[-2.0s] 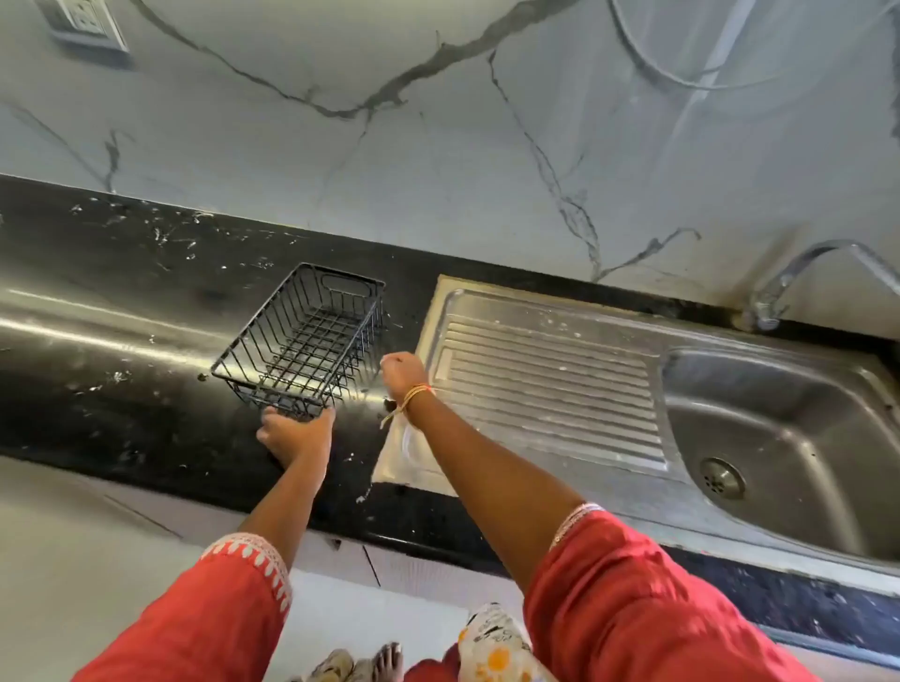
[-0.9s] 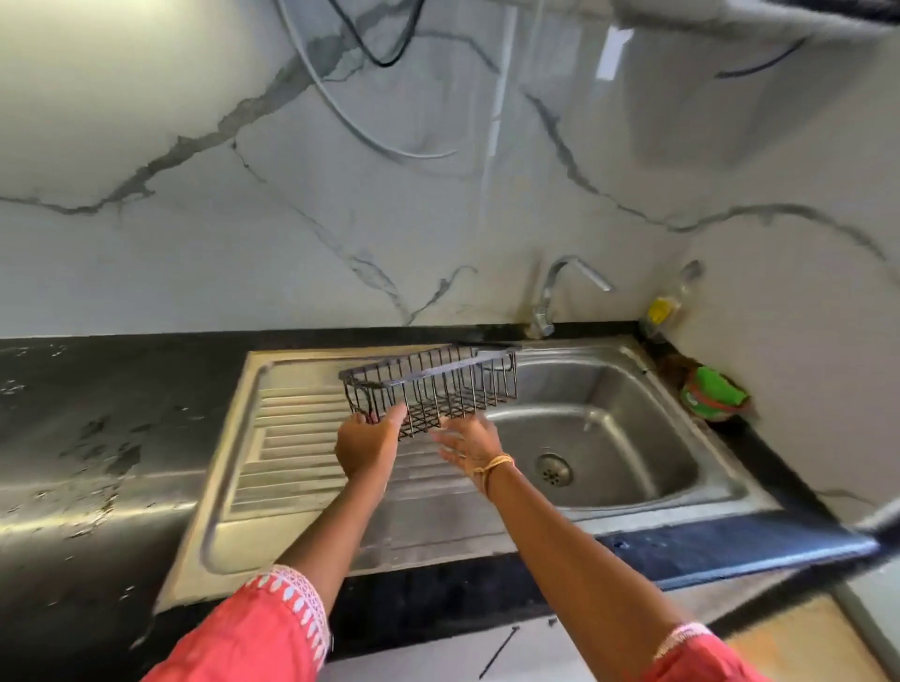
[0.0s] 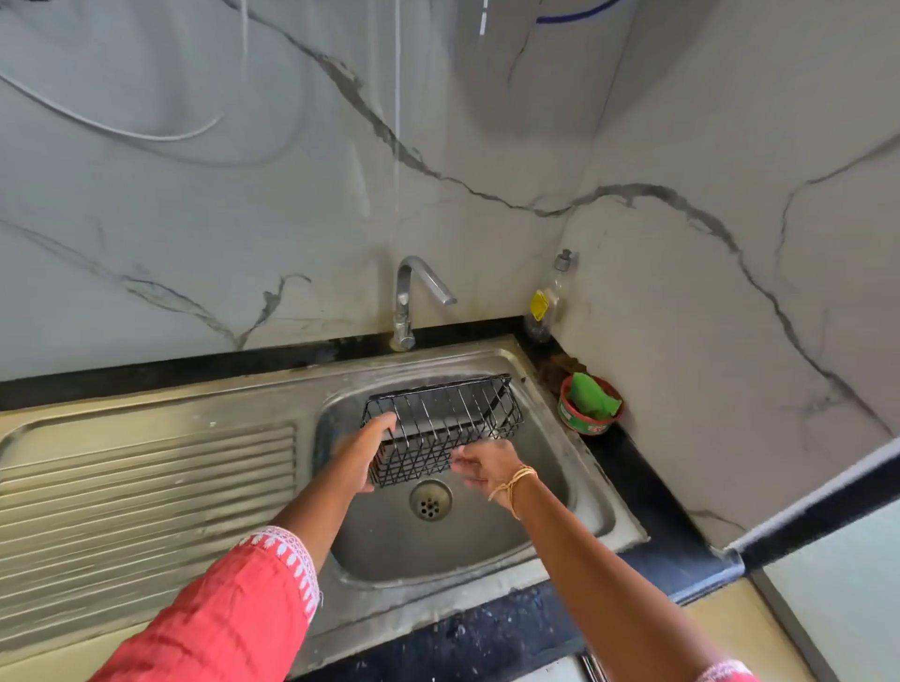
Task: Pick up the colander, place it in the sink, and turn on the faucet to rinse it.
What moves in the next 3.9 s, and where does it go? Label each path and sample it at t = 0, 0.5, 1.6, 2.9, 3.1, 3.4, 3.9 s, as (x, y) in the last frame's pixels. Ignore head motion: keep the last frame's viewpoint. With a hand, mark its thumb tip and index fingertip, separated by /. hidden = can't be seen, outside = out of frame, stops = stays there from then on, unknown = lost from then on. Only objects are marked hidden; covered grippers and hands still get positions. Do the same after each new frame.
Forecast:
black wire basket (colander): (443, 426) (412, 421) (435, 407) (412, 387) (405, 390) (410, 387) (424, 370)
left hand: (402, 418)/(384, 444) (370, 412)/(353, 438) (390, 404)/(385, 433) (361, 418)/(366, 420) (354, 431)/(363, 430) (359, 420)/(372, 425) (375, 347)/(361, 380)
right hand: (460, 458)/(456, 460) (466, 345)/(457, 348) (492, 371)/(485, 384) (472, 333)/(472, 354) (459, 335)/(454, 346) (462, 341)/(462, 335) (473, 336)/(495, 339)

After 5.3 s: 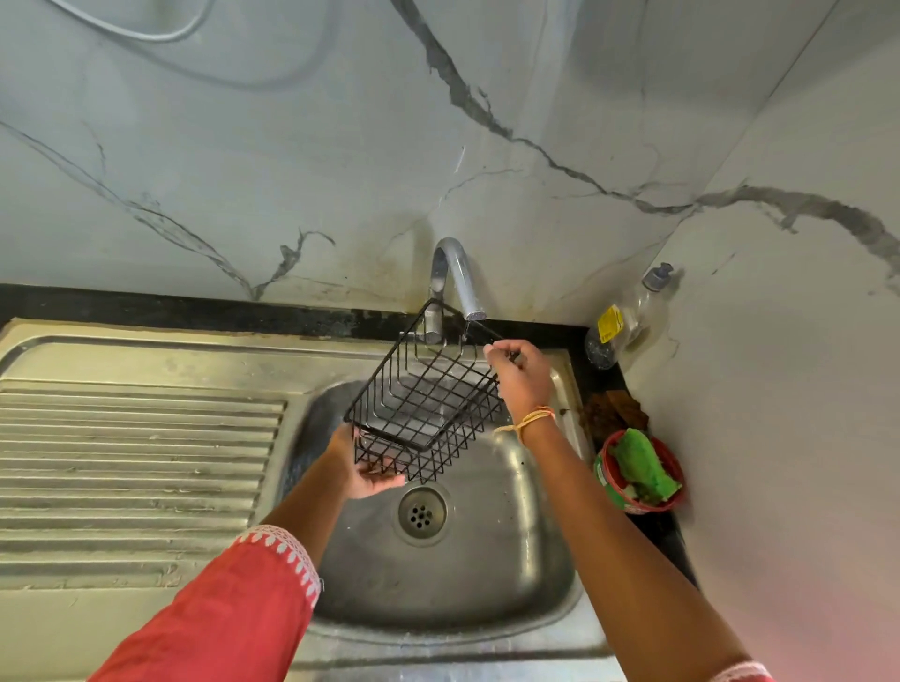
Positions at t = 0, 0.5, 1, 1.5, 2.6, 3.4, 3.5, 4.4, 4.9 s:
black wire basket (colander): (429, 397) (455, 391) (449, 392) (433, 386) (425, 396) (435, 412) (442, 410) (450, 393) (427, 374)
left hand: (363, 433)/(380, 455) (414, 356)/(415, 368) (427, 357)/(422, 368) (383, 374)/(390, 381) (358, 419)/(382, 449) (424, 368)/(410, 403) (420, 377)/(407, 405) (411, 327)/(386, 363) (355, 393)/(404, 423)
right hand: (487, 348)/(494, 350) (474, 370)/(507, 372) (477, 381)/(502, 362) (505, 370)/(498, 374) (447, 358)/(488, 330) (459, 393)/(455, 373) (481, 369)/(484, 354) (502, 342)/(490, 356) (521, 374)/(533, 364)

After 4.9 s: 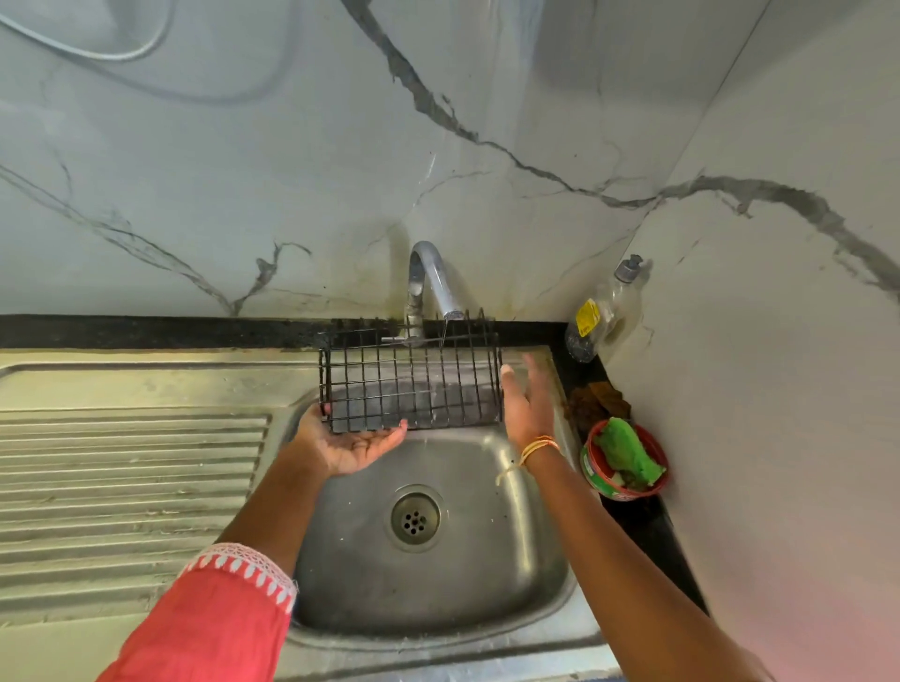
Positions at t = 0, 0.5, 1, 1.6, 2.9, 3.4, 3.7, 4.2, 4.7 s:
black wire basket (colander): (411, 377) (440, 378) (435, 383) (445, 395) (444, 385) (442, 387) (391, 400) (428, 399) (429, 396)
left hand: (339, 400)/(391, 428) (361, 374)/(398, 384) (370, 358)/(373, 343) (352, 362)/(378, 369) (398, 368)/(397, 359) (398, 346)/(386, 356) (339, 363)/(324, 372) (340, 346)/(340, 353) (335, 331)/(341, 336)
right hand: (503, 370)/(514, 360) (545, 376)/(512, 392) (537, 381)/(501, 389) (497, 432)/(515, 396) (521, 345)/(507, 375) (527, 344)/(524, 354) (469, 345)/(469, 344) (513, 334)/(503, 376) (531, 360)/(519, 380)

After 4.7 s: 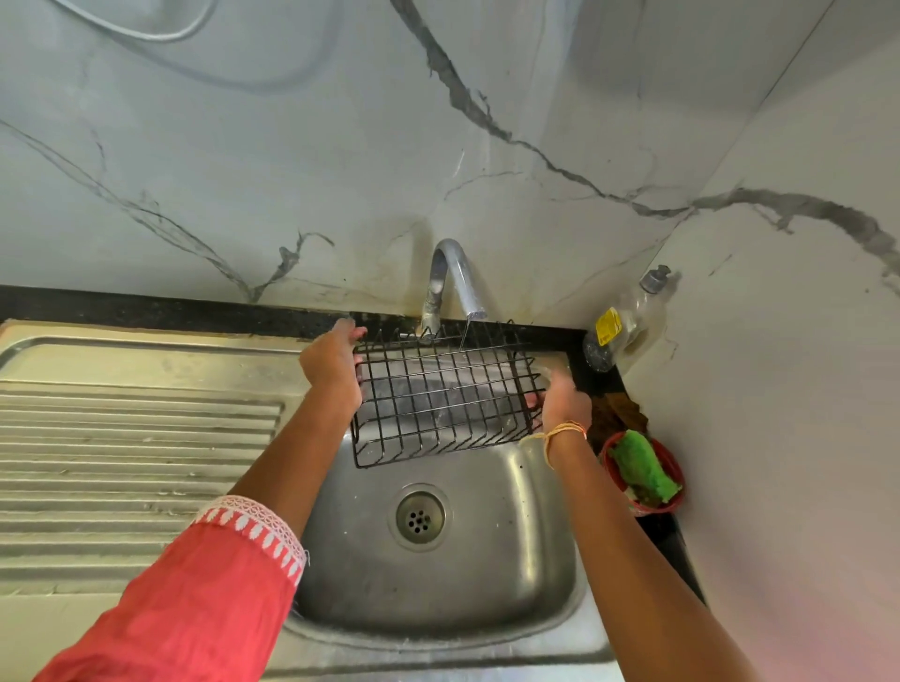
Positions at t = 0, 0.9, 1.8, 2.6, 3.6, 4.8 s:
black wire basket (colander): (444, 395) (450, 391) (461, 384) (466, 402) (436, 392) (420, 429)
left hand: (355, 324)/(360, 330) (372, 295)/(386, 313) (410, 339)/(412, 356) (442, 318)/(442, 319) (377, 391)/(368, 404) (344, 413)/(340, 408)
right hand: (550, 365)/(537, 385) (548, 347)/(522, 377) (551, 359)/(538, 370) (549, 409)/(531, 414) (526, 332)/(513, 375) (455, 334)/(444, 330)

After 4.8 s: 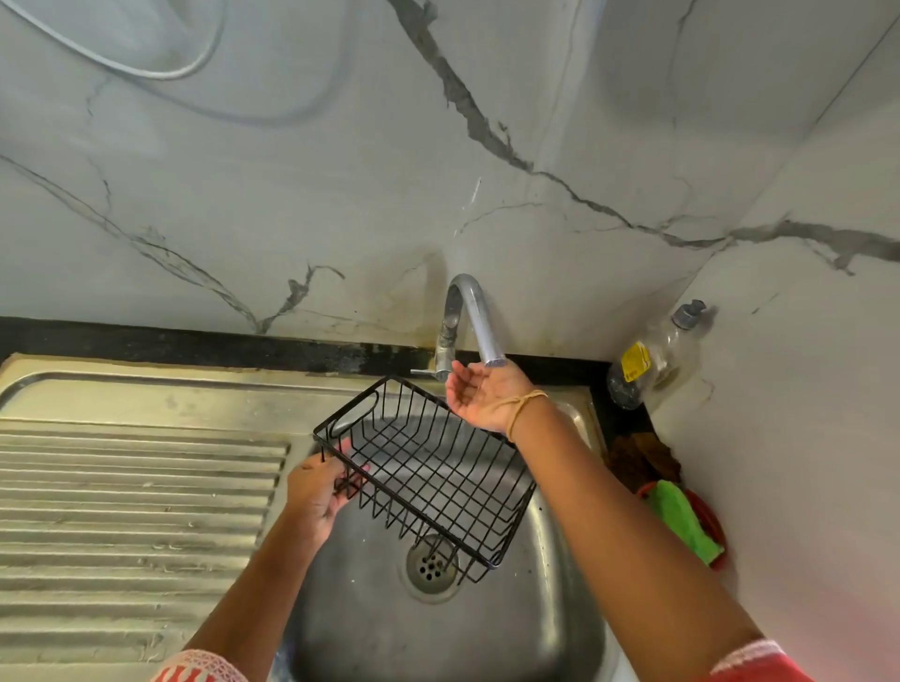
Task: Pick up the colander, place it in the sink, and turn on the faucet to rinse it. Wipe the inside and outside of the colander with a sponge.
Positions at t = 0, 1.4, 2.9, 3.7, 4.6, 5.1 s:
black wire basket (colander): (433, 475) (407, 472) (505, 524) (507, 515) (501, 511) (488, 513)
green sponge: (683, 520) hidden (654, 527) (650, 542) (685, 531) (654, 496)
left hand: (352, 458)/(348, 452) (325, 442)/(330, 430) (426, 508)/(425, 507) (432, 501)/(426, 502) (431, 508)/(419, 512) (416, 509)/(405, 515)
right hand: (471, 374)/(459, 372) (426, 368)/(418, 364) (661, 537)/(669, 505) (656, 524)/(670, 510) (698, 525)/(685, 506) (675, 470)/(634, 468)

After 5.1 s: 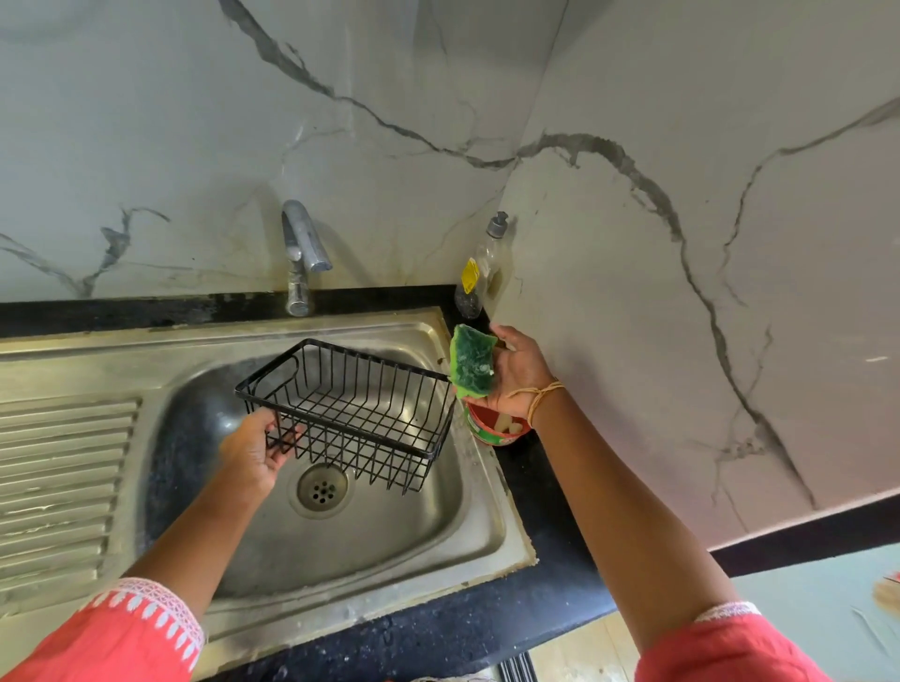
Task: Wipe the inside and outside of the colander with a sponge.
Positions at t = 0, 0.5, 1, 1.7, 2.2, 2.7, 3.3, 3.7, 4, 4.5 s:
black wire basket (colander): (352, 412) (326, 427) (310, 448) (333, 466) (298, 447) (290, 443) (294, 432) (293, 435) (276, 435) (285, 427)
green sponge: (474, 361) (307, 382) (244, 463) (281, 489) (241, 477) (245, 409) (212, 389) (220, 420) (200, 445) (209, 389)
left hand: (283, 422)/(271, 428) (231, 396)/(241, 389) (185, 382)/(249, 406) (225, 408)/(271, 438) (198, 398)/(240, 414) (195, 395)/(235, 405) (184, 396)/(230, 405) (188, 393)/(235, 403) (181, 405)/(210, 410) (182, 399)/(212, 398)
right hand: (485, 336)/(460, 345) (306, 392)/(305, 373) (252, 463)/(231, 462) (304, 479)/(283, 484) (267, 484)/(254, 487) (280, 422)/(257, 405) (220, 419)/(212, 416) (239, 439)/(222, 431) (204, 460)/(197, 439) (234, 403)/(220, 385)

